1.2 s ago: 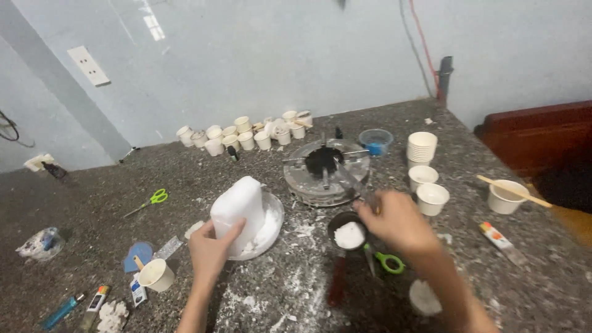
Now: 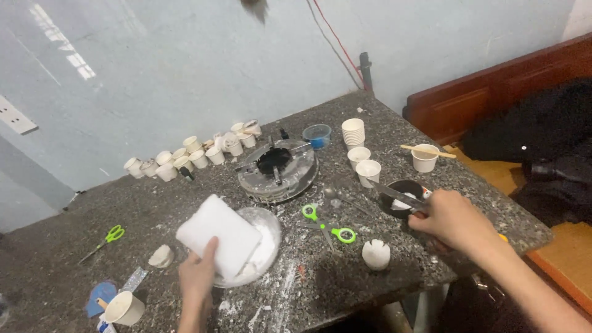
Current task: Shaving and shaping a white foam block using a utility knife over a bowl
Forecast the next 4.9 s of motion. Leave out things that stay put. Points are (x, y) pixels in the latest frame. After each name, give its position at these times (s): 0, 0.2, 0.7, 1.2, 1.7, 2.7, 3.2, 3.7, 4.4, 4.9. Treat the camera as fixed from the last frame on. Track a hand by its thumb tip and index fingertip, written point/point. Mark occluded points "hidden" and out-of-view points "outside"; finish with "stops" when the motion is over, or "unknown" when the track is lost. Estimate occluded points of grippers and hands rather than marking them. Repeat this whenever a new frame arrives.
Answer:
white foam block: (220, 235) (244, 230) (276, 206) (282, 205) (280, 203) (284, 208) (286, 209) (261, 216) (263, 219) (251, 220)
clear plastic bowl: (246, 248) (272, 243) (296, 223) (299, 222) (299, 218) (302, 218) (301, 219) (261, 213) (269, 217) (273, 227)
yellow-handled knife: (414, 203) (416, 197) (334, 168) (296, 162) (300, 174) (278, 170) (268, 177) (265, 176) hidden hidden
left hand: (215, 241)/(214, 245) (243, 238)/(238, 238) (284, 216)/(267, 210) (290, 204)/(278, 201) (285, 213)/(269, 217) (280, 208)/(247, 182) (267, 198)/(263, 196) (266, 168)/(263, 179) (259, 199)/(248, 189) (244, 204)/(229, 214)
right hand: (415, 222)/(432, 229) (412, 214)/(434, 226) (321, 177)/(337, 196) (302, 164)/(320, 180) (298, 167)/(315, 185) (277, 173)/(277, 172) (275, 180)/(275, 175) (273, 183)/(270, 175) (245, 197)/(264, 195) (279, 198)/(290, 202)

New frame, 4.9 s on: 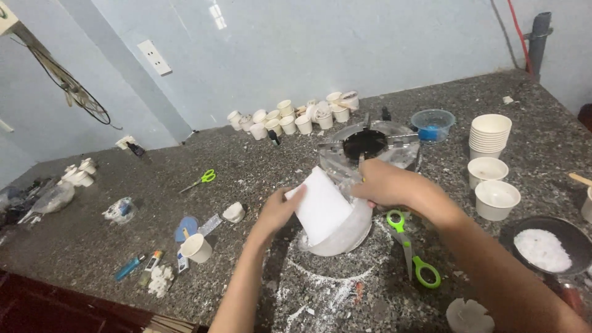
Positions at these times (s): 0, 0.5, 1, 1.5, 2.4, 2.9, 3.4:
white foam block: (320, 205) (306, 213) (326, 201) (334, 213) (329, 214) (330, 216) (332, 220)
clear plastic bowl: (340, 222) (331, 239) (339, 235) stops
yellow-handled knife: hidden (352, 193) (405, 164) (417, 180) (430, 248) stops
left hand: (316, 188)/(300, 191) (296, 201)/(277, 193) (319, 200)/(300, 178) (328, 225)/(315, 189) (322, 225)/(311, 190) (324, 229)/(312, 195) (323, 235)/(308, 175)
right hand: (355, 192)/(368, 199) (367, 213)/(362, 199) (411, 179)/(419, 188) (422, 188)/(421, 199) unknown

